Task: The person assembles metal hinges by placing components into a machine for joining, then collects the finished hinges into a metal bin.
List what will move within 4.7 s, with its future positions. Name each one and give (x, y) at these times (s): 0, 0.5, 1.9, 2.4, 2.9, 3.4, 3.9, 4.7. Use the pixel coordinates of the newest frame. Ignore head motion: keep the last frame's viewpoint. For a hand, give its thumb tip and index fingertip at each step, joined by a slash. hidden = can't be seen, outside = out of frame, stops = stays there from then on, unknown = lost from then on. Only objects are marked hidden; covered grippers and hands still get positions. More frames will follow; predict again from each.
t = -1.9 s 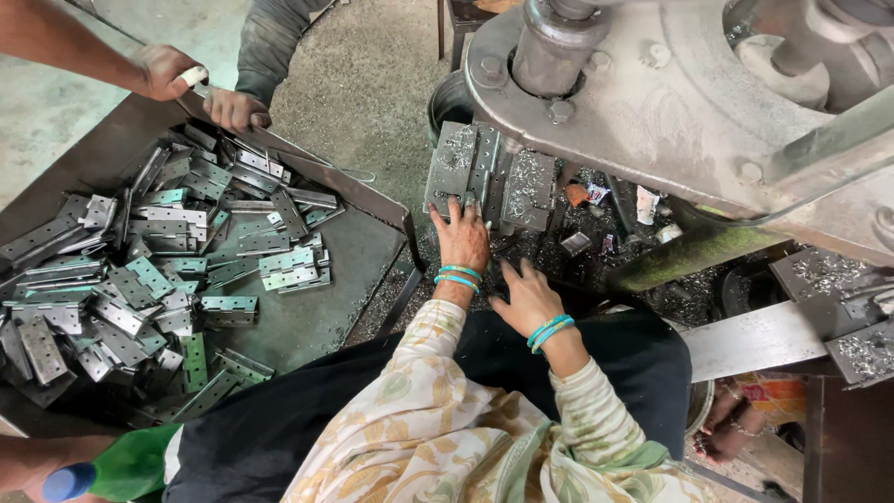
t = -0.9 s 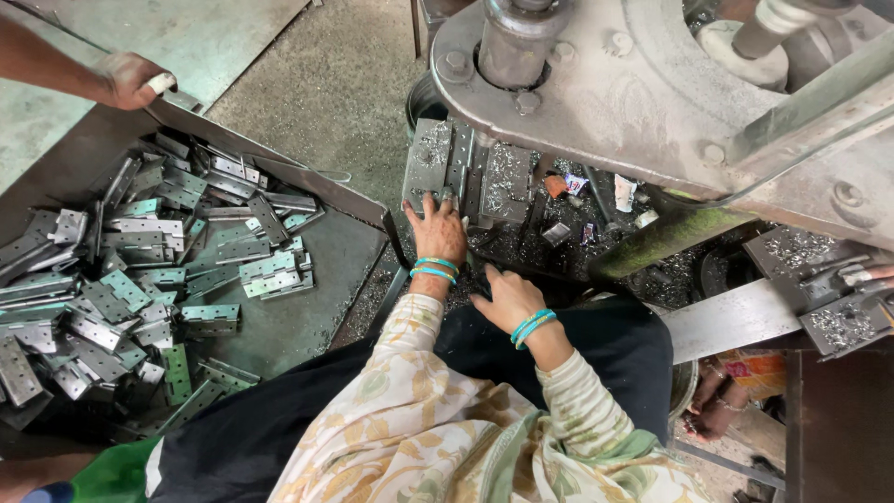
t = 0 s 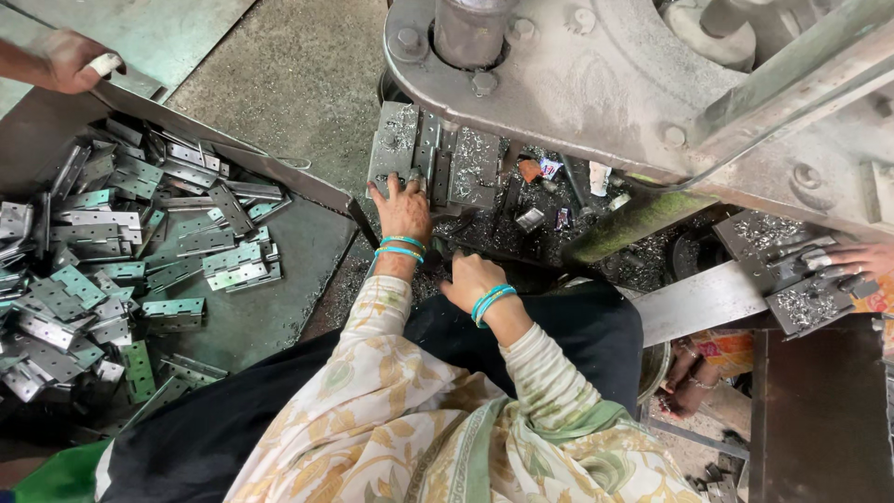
steel hinge with holes: (433, 156) (433, 157) (428, 155) (424, 139) (430, 142) (432, 145) (433, 140) (430, 136)
bent metal lever handle: (441, 251) (442, 252) (446, 264) (446, 270) (447, 270) (450, 280) (455, 273) (445, 279)
left hand: (420, 207)/(418, 192) (424, 207)/(419, 198) (423, 205)/(421, 190) (420, 196)/(420, 176) (427, 185)/(426, 169) (427, 186)/(426, 166) (430, 177)/(427, 162) (425, 172)/(426, 154)
right hand: (443, 285)/(460, 267) (441, 284)/(459, 266) (446, 301)/(463, 270) (450, 315)/(464, 276) (451, 311)/(462, 275) (451, 327)/(462, 286) (455, 316)/(464, 283) (449, 327)/(457, 285)

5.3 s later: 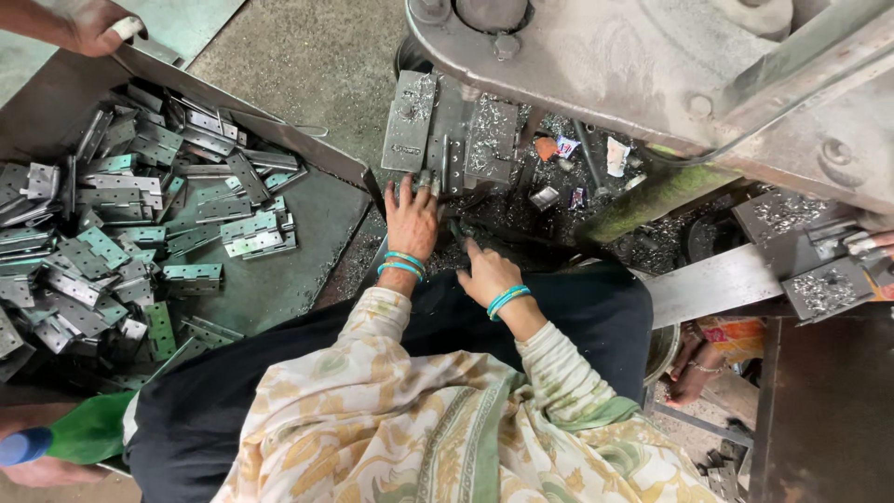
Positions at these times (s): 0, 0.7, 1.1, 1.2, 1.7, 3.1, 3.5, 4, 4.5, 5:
steel hinge with holes: (444, 162) (457, 173) (441, 155) (448, 147) (444, 144) (443, 96) stops
steel hinge with holes: (250, 232) (250, 232) (250, 232) (250, 232) (250, 232) (250, 232) (250, 232) (244, 215) (306, 225) (312, 192)
bent metal lever handle: (457, 231) (456, 225) (457, 238) (457, 241) (458, 255) (456, 244) (451, 226) (445, 218) stops
left hand: (437, 206)/(431, 189) (425, 184)/(425, 169) (434, 176)/(426, 154) (441, 185)/(436, 168) (440, 177)/(436, 159) (450, 136)/(444, 126) (393, 160)/(384, 138) (289, 227)/(272, 211) (319, 234)/(297, 219) (318, 205)/(322, 187)
right hand: (459, 273)/(470, 239) (484, 184)/(491, 162) (459, 191)/(452, 170) (457, 200)/(455, 176) (458, 304)/(468, 264) (460, 283)/(462, 252) (458, 268)/(460, 235) (455, 254)/(458, 228) stops

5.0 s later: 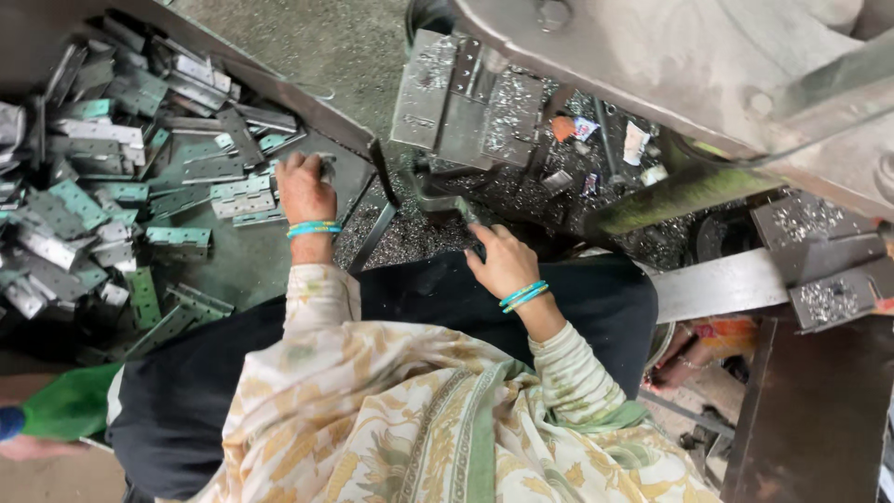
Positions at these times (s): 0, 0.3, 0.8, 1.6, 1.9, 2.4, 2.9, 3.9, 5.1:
steel hinge with holes: (313, 170) (474, 126) (469, 98) (469, 93) (468, 85) (471, 79) (476, 69) (478, 185) (469, 114)
bent metal lever handle: (462, 208) (471, 210) (469, 208) (468, 237) (474, 240) (468, 235) (465, 233) (474, 230) (468, 238)
left hand: (315, 181)/(321, 161) (446, 175)/(464, 154) (451, 155)/(447, 140) (460, 141)/(458, 122) (461, 133)/(460, 116) (462, 125)/(463, 104) (464, 115)/(464, 98) (445, 184)/(441, 169) (454, 154)/(452, 135)
right hand: (468, 252)/(472, 226) (472, 252)/(477, 226) (467, 257)/(478, 220) (471, 277)/(482, 239) (470, 278)/(482, 241) (470, 276)/(477, 242) (468, 283)/(472, 247) (489, 220)/(501, 186) (465, 284)/(476, 246)

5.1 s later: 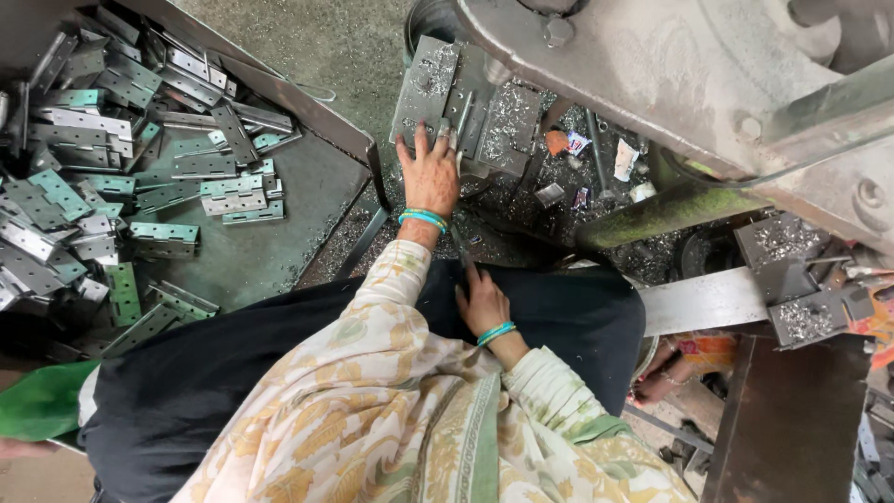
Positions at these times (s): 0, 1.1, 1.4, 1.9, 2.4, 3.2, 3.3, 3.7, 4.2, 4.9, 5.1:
steel hinge with holes: (465, 123) (466, 87) (466, 78) (470, 80) (470, 80) (470, 80) (470, 80) (470, 80) (470, 80) hidden hidden
steel hinge with holes: (233, 194) (233, 194) (233, 194) (233, 194) (233, 194) (233, 194) (233, 194) (233, 194) (241, 192) (284, 232) (275, 228)
bent metal lever handle: (460, 245) (457, 240) (453, 243) (444, 218) (441, 216) (457, 220) (455, 218) (460, 220) (471, 211) (448, 208) (446, 207)
left hand: (449, 161)/(447, 143) (457, 133)/(454, 116) (456, 126)/(454, 110) (336, 150)/(323, 123) (368, 217)/(363, 201) (409, 284)/(402, 276) (407, 282)/(398, 275) (386, 252)/(372, 254) (306, 204)/(284, 193) (304, 228)/(284, 217) (289, 226)/(261, 212)
right hand: (455, 290)/(467, 253) (463, 279)/(459, 263) (455, 283)/(452, 269) (454, 263)/(454, 244) (453, 261)/(451, 245) (460, 262)/(459, 247) (460, 264)/(458, 248) (462, 262)/(461, 248) (467, 258)/(467, 242) (451, 252)/(451, 235) (454, 250)/(455, 232)

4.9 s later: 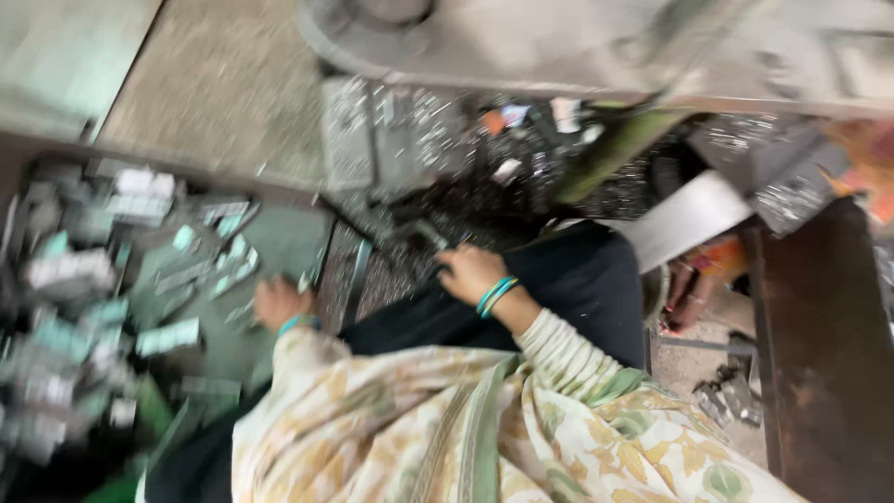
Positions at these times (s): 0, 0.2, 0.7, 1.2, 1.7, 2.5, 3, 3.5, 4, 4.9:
steel hinge with holes: (286, 293) (278, 291) (276, 284) (276, 284) (276, 284) (276, 284) (276, 284) (276, 284) (276, 284) (292, 272)
bent metal lever handle: (429, 233) (426, 235) (434, 226) (421, 216) (418, 208) (425, 217) (427, 227) (440, 226) stops
left hand: (304, 285)/(283, 279) (290, 286)/(261, 281) (308, 263)/(282, 254) (423, 299)/(417, 295) (442, 297)/(437, 303) (400, 273)/(387, 264) (466, 320)/(487, 323) (452, 304)/(474, 321) (295, 251)/(300, 236) (280, 269)/(242, 261)
right hand: (442, 276)/(439, 259) (444, 274)/(441, 256) (452, 268)/(448, 248) (449, 258)/(443, 237) (447, 254)/(441, 236) (452, 261)/(444, 244) (446, 267)/(441, 249) (452, 265)/(448, 248) stops

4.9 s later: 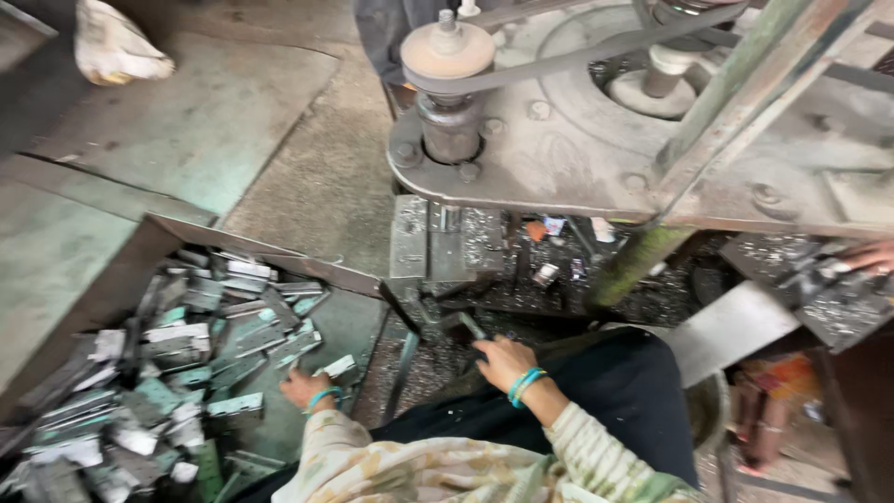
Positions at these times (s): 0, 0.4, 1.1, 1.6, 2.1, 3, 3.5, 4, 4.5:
steel hinge with holes: (332, 370) (327, 367) (333, 352) (419, 270) (443, 262) (432, 269) (425, 276) (425, 276) (417, 242)
bent metal lever handle: (468, 324) (461, 321) (463, 318) (464, 320) (467, 330) (470, 331) (443, 312) (450, 316) (456, 319)
left hand: (322, 368)/(291, 360) (308, 349)/(292, 338) (320, 341)/(317, 326) (404, 292)/(421, 263) (453, 307)/(457, 281) (455, 300)/(449, 275) (485, 326)/(483, 302) (476, 344)/(474, 333) (435, 276)/(434, 266)
right hand: (480, 364)/(476, 345) (469, 360)/(467, 341) (469, 358)/(467, 337) (471, 360)/(469, 340) (474, 366)/(474, 348) (478, 367)/(475, 336) (457, 348)/(442, 322) (471, 322)/(464, 312) (462, 345)/(474, 323)

